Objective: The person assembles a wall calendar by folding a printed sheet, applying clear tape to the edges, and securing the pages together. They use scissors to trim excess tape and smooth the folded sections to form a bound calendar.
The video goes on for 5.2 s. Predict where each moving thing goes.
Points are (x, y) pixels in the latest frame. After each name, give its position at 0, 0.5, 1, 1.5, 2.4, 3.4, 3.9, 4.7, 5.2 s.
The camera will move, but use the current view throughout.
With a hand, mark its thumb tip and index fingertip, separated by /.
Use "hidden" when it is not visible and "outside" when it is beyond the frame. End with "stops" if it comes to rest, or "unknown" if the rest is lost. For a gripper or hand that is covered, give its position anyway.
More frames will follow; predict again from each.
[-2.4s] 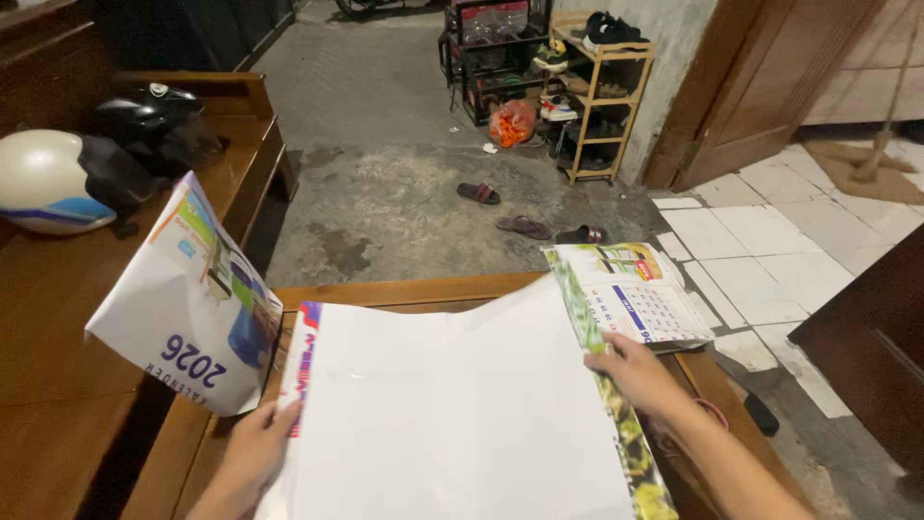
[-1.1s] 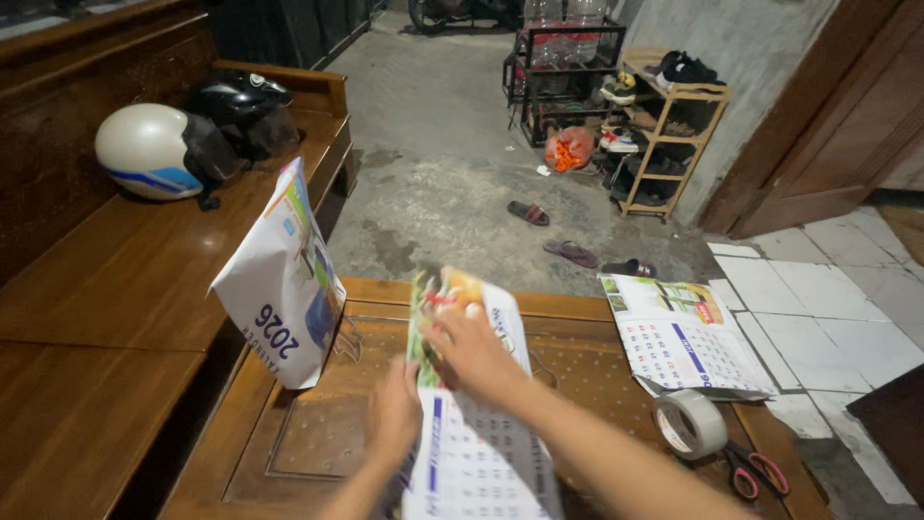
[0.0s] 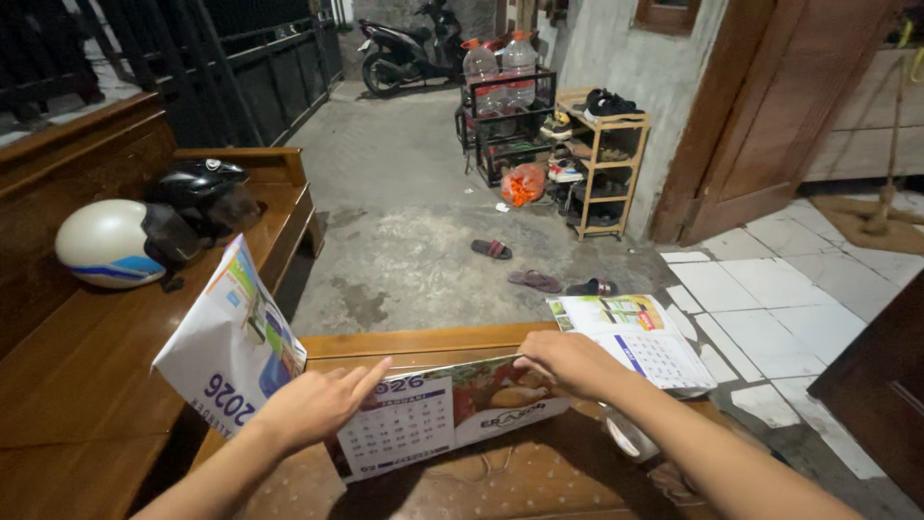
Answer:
folded March calendar sheet: (450, 416) (460, 348) (458, 425) (453, 438) stops
left hand: (353, 398)/(382, 354) (348, 372)/(365, 345) (380, 503)/(390, 482) outside/(394, 480) (410, 518)/(430, 465) (451, 458)/(433, 378) (450, 397)/(420, 362) (425, 407)/(385, 371) (468, 490)/(479, 451)
right hand: (523, 368)/(525, 363) (576, 339)/(552, 323) (550, 502)/(549, 463) (541, 405)/(558, 394) (550, 492)/(575, 421) (446, 392)/(450, 367) (480, 388)/(501, 363) (525, 398)/(546, 370) (632, 407)/(654, 375)

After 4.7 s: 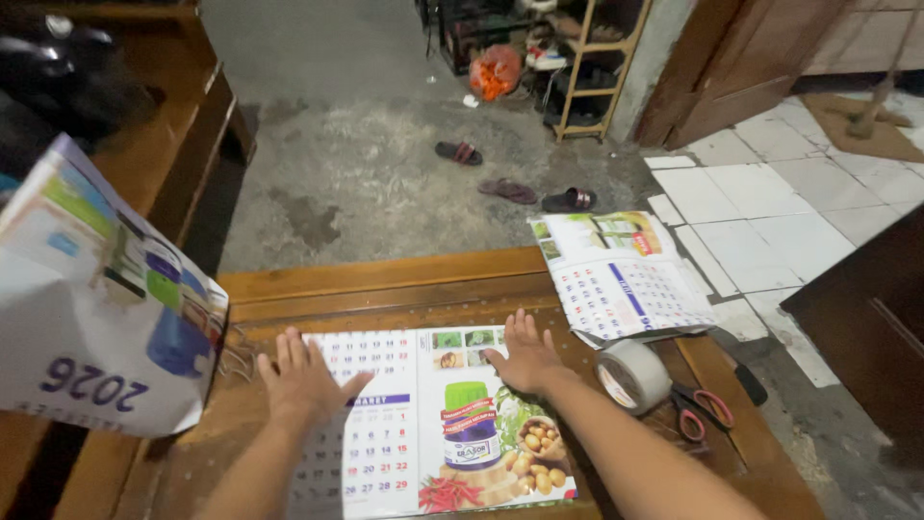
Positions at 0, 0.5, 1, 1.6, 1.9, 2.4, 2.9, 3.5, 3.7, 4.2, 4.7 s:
roll of clear tape: (631, 377) (621, 383) (643, 388) (639, 392) (628, 390) (584, 352) (549, 373) (390, 471) (320, 481) outside outside
scissors with red and black handles: (689, 404) (681, 399) (673, 394) (674, 398) (672, 398) (671, 406) stops
left hand: (366, 377)/(311, 334) (424, 465)/(435, 419) (620, 378)/(644, 355) (612, 410)/(655, 383) (592, 403)/(637, 376) (551, 377)/(566, 317) (507, 395)/(520, 321) (382, 481)/(388, 403) (332, 492)/(327, 420) (370, 433)/(311, 395) (336, 363)/(313, 331)
right hand: (488, 355)/(513, 318) (622, 373)/(648, 330) (683, 430)/(679, 387) (695, 435)/(708, 410) (703, 431)/(705, 402) (692, 441)/(694, 410) (551, 369)/(531, 364) (504, 397)/(501, 402) (461, 393)/(458, 395) (329, 403)/(340, 405) (543, 351)/(544, 332)

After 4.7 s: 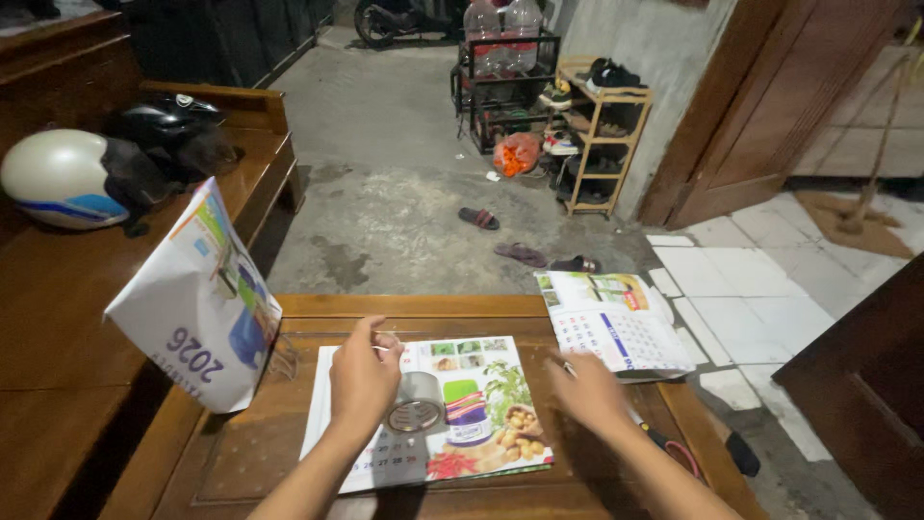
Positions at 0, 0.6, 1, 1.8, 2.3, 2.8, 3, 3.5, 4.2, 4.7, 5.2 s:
roll of clear tape: (413, 404) (427, 406) (430, 410) (451, 421) (451, 380) stops
scissors with red and black handles: (653, 435) (657, 429) (590, 404) (491, 385) (495, 372) (654, 426) (663, 441) (672, 439) stops
left hand: (396, 346)/(382, 322) (437, 367)/(435, 342) (420, 359)/(436, 353) (443, 363)/(462, 362) (453, 346)/(463, 340) (473, 339)/(479, 324) (499, 335)/(492, 332) (534, 379)/(513, 398) (552, 417)/(543, 396) (535, 421)/(548, 418) (535, 435)/(547, 432)
right hand: (552, 366)/(556, 353) (681, 454)/(679, 422) (615, 440)/(592, 399) (523, 405)/(491, 374) (524, 395)/(499, 362) (676, 457)/(671, 416) (682, 462)/(686, 444) (545, 403)/(548, 394) (567, 443)/(558, 443) (570, 445)/(560, 445) (574, 451)/(565, 448)

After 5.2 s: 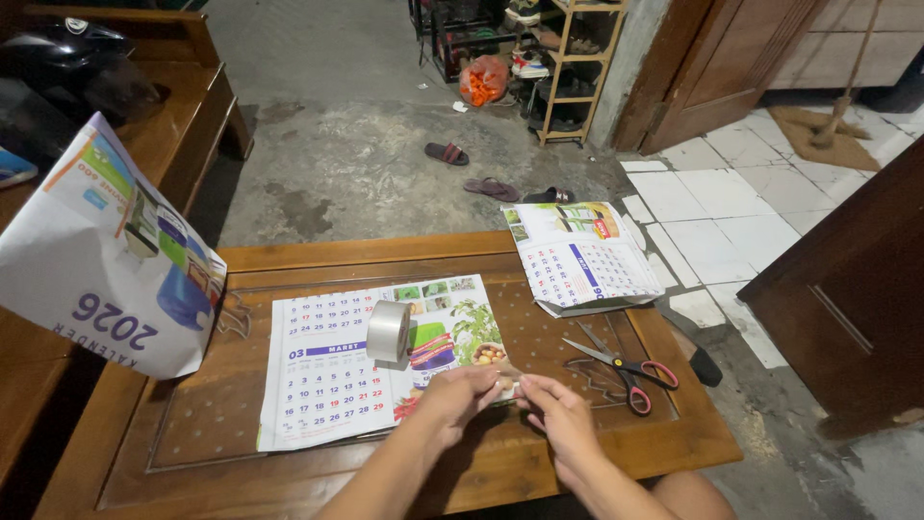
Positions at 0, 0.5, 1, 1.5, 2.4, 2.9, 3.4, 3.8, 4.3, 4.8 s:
roll of clear tape: (388, 331) (388, 331) (388, 331) (388, 331) (388, 331) (388, 331) (388, 331) (400, 282) (392, 287) (419, 241)
left hand: (490, 373)/(502, 369) (479, 360)/(492, 376) (482, 385)/(480, 390) (485, 419)/(489, 407) (485, 414)/(490, 384) (493, 411)/(492, 390) (478, 340)/(448, 317) (415, 295)/(385, 285) (390, 304)/(363, 288) (400, 286)/(396, 256)
right hand: (529, 386)/(520, 383) (520, 401)/(518, 398) (508, 398)/(509, 410) (504, 403)/(508, 412) (505, 405)/(515, 394) (504, 390)/(505, 395) (517, 387)/(516, 394) (511, 396)/(532, 383) (496, 410)/(492, 374) (448, 279)/(453, 239)

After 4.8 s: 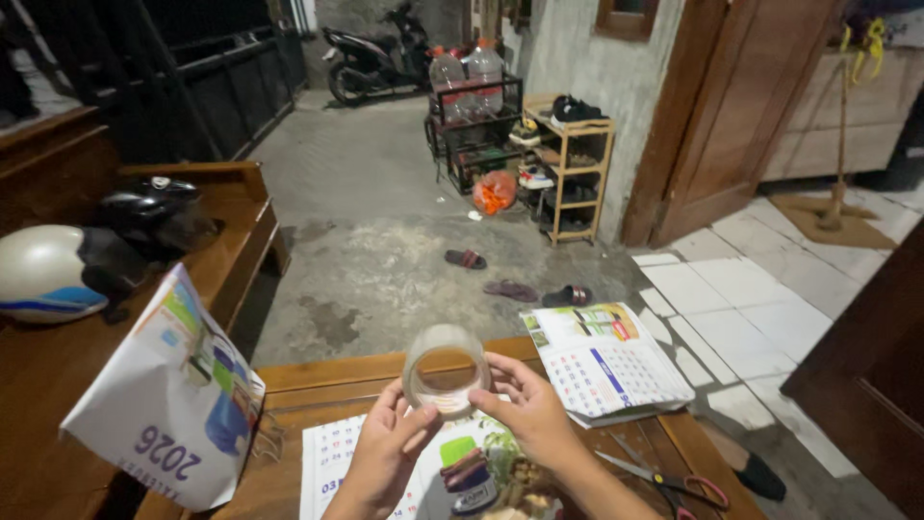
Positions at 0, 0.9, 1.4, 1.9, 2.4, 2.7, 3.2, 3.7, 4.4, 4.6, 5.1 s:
roll of clear tape: (446, 371) (447, 430) (462, 471) (491, 487) (474, 476) (474, 474) (475, 480) (474, 489) (481, 499) (482, 506) (483, 510)
left hand: (428, 408)/(424, 375) (405, 415)/(421, 386) (419, 445)/(430, 431) (440, 487)/(447, 454) (423, 476)/(426, 448) (429, 456)/(422, 434) (427, 484)/(431, 458) (423, 499)/(424, 470) (436, 495)/(432, 473) (435, 487)/(434, 466) outside/(434, 493)
right hand: (473, 398)/(476, 357) (501, 420)/(485, 377) (522, 436)/(490, 415) (529, 431)/(493, 437) (520, 427)/(485, 435) (519, 428)/(488, 439) (518, 434)/(487, 442) (514, 442)/(483, 451) (520, 445)/(487, 461) stops

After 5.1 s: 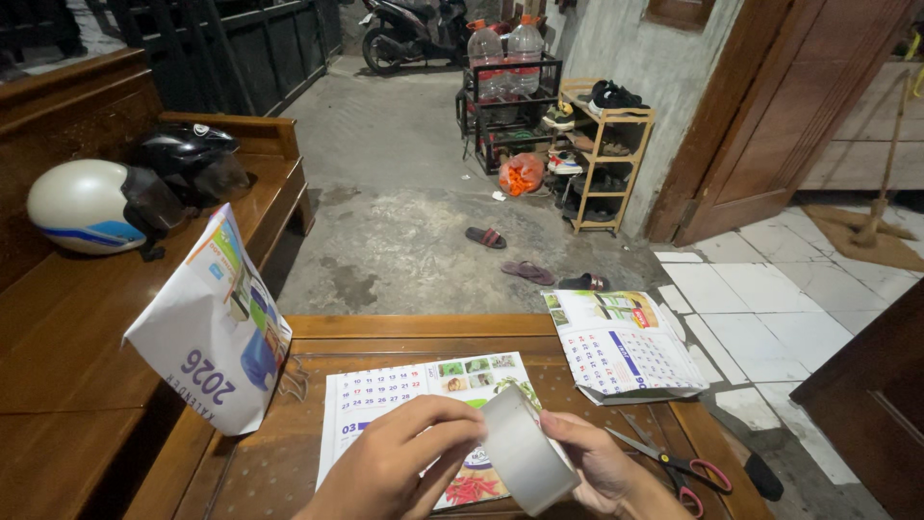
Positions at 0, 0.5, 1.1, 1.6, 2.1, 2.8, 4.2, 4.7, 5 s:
roll of clear tape: (527, 449) (524, 444) (523, 431) (522, 450) (520, 447) (512, 468) (502, 442) (495, 451) (496, 452)
left hand: (467, 457)/(476, 433) (462, 456)/(470, 427) (470, 421)/(466, 407) (447, 394)/(461, 402) (473, 429)/(480, 413) (439, 386)/(443, 391) (466, 428)/(445, 424) (471, 402)/(473, 392) (489, 401)/(493, 391)
right hand: (546, 414)/(513, 426) (543, 412)/(510, 424) (548, 399)/(515, 418) (546, 413)/(512, 426) (544, 412)/(511, 423) (536, 460)/(503, 420) (502, 478)/(490, 422) (487, 478)/(488, 425) (498, 472)/(498, 422)

